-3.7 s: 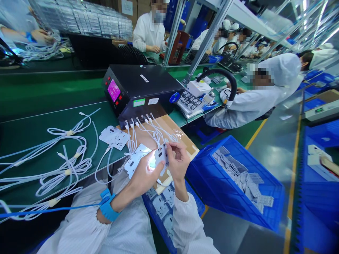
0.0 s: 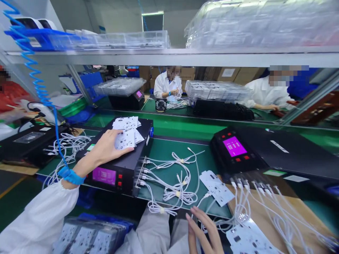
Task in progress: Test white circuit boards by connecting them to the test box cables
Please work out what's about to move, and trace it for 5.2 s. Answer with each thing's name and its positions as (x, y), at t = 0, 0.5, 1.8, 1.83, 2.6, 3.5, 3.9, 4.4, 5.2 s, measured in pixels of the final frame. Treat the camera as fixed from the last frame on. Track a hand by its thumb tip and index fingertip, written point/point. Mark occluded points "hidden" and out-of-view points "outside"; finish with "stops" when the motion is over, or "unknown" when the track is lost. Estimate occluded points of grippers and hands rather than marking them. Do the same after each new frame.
white circuit board: (125, 139) (127, 140) (163, 149) (162, 148) (163, 147) (160, 146) (163, 147) (166, 145) (166, 144)
white circuit board: hidden hidden hidden hidden hidden (152, 136) (156, 138) (159, 136) (159, 136)
white test cable: hidden hidden (184, 142) (184, 143) (177, 150) (178, 149) (176, 149) hidden hidden
left hand: (132, 148)/(123, 133) (140, 157)/(128, 134) (163, 149)/(153, 138) (163, 149)/(153, 138) (161, 148)/(154, 139) (159, 147)/(152, 139) (162, 148)/(155, 139) (165, 150)/(160, 142) (164, 150)/(159, 144)

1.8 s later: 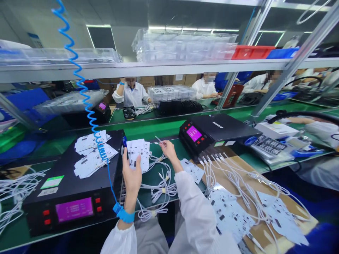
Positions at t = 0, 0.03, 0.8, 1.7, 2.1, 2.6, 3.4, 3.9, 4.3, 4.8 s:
white circuit board: (138, 155) (137, 154) (138, 153) (135, 153) (138, 153) (141, 150) (140, 149) (143, 152) (144, 153) (145, 149)
white circuit board: hidden hidden hidden (125, 146) (130, 147) (133, 144) (132, 144) (136, 145) (139, 144) (133, 145)
white test cable: (158, 143) (158, 143) (153, 152) (154, 151) (151, 151) hidden hidden hidden hidden hidden
left hand: (139, 155)/(127, 147) (138, 155)/(127, 148) (137, 154)/(128, 148) (134, 155)/(126, 149) (138, 155)/(129, 148) (141, 155)/(135, 149) (140, 156)/(134, 151) (141, 157)/(136, 153) (143, 159)/(139, 152) (144, 157)/(137, 148)
right hand: (160, 145)/(160, 144) (159, 146)/(158, 145) (159, 150)/(156, 153) (162, 154)/(161, 153) (153, 153)/(151, 150) (145, 154)/(142, 150) (144, 154)/(141, 154) (143, 155)/(141, 156) (144, 155)/(141, 156) (145, 148)/(143, 150)

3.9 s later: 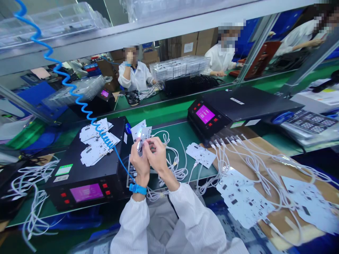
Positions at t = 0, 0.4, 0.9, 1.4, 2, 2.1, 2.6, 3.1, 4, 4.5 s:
white circuit board: (144, 139) (145, 140) (146, 136) (146, 131) (147, 135) stops
white circuit board: (138, 131) (141, 130) (136, 132) (137, 153) (127, 161) (125, 161) (126, 159) (133, 147) (138, 145) (139, 145)
white test cable: hidden hidden hidden hidden (162, 144) (161, 145) (155, 149) (156, 144) (158, 136) (158, 136)
left hand: (144, 144)/(139, 139) (146, 145)/(142, 139) (148, 143)/(140, 135) (144, 162)/(138, 154) (135, 172)/(124, 162) (134, 171)/(123, 161) (135, 170)/(121, 159) (142, 154)/(140, 150) (143, 150)/(120, 142) (143, 150)/(125, 141)
right hand: (145, 142)/(144, 143) (146, 142)/(144, 143) (148, 134)/(147, 136) (146, 127)/(144, 129) (166, 146)/(167, 145) (166, 148)/(167, 148) (161, 152)/(159, 151) (160, 143)/(161, 143) (160, 137)/(160, 138) (160, 138)/(160, 139)

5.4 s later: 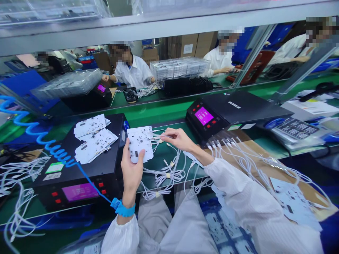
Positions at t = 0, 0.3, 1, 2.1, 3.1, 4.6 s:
white circuit board: (140, 144) (140, 143) (144, 146) (144, 149) (141, 137) (152, 137)
white circuit board: (96, 146) (96, 146) (96, 146) (96, 146) (96, 146) (109, 145)
left hand: (143, 149)/(128, 138) (144, 148)/(128, 137) (149, 148)/(143, 140) (151, 149)/(145, 138) (148, 146)/(137, 135) unknown
right hand: (160, 138)/(158, 138) (158, 136)/(157, 138) (149, 142)/(145, 140) (147, 142)/(146, 144) (145, 127)/(146, 127) (122, 138)/(130, 135)

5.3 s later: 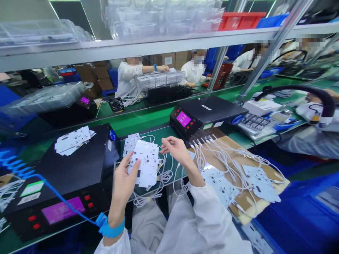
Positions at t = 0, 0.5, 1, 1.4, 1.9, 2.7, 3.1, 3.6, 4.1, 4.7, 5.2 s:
white circuit board: (144, 163) (133, 156) (132, 155) (134, 155) (135, 156) (135, 156) (135, 156) (136, 154) (136, 151) (143, 147) (144, 148)
white test cable: hidden (168, 145) (155, 151) (151, 150) (151, 151) (150, 152) (150, 153) (149, 153) (153, 149) hidden hidden
left hand: (139, 159)/(132, 152) (128, 156)/(119, 152) (127, 156)/(117, 151) (129, 155)/(121, 149) (129, 155)/(123, 150) unknown
right hand: (161, 140)/(162, 143) (171, 148)/(169, 149) (158, 151)/(156, 150) (153, 150)/(153, 151) (153, 152)/(153, 153) (154, 152)/(153, 154) (154, 153)/(152, 154) (152, 153)/(150, 155) (158, 150)/(157, 150) (145, 155)/(141, 154) (145, 156)/(141, 155)

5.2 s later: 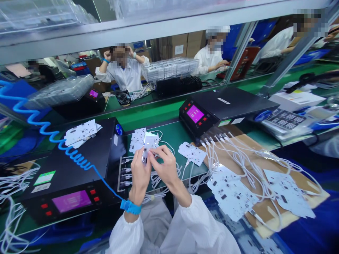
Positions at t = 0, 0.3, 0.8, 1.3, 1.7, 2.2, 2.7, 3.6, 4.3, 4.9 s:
white circuit board: (150, 145) (152, 144) (154, 146) (154, 145) (154, 155) (158, 149) stops
white circuit board: hidden hidden hidden (141, 154) (133, 152) (136, 148) (141, 152) (142, 157) (144, 160) (142, 154)
white test cable: hidden hidden hidden hidden hidden (176, 172) (166, 172) (163, 164) (162, 164) (160, 158)
left hand: (149, 153)/(147, 147) (150, 153)/(150, 148) (150, 153)/(150, 147) (144, 152)/(138, 147) (132, 156)/(128, 150) (134, 155)/(130, 148) (140, 156)/(130, 147) (138, 158)/(132, 149) (145, 161)/(135, 151) (143, 157)/(132, 146)
right hand: (151, 153)/(147, 152) (152, 153)/(148, 152) (151, 152)/(147, 151) (155, 139)/(153, 141) (150, 148)/(149, 149) (178, 171)/(181, 176) (167, 170)/(165, 169) (162, 164)/(162, 165) (162, 165)/(161, 166) (160, 159)/(159, 159)

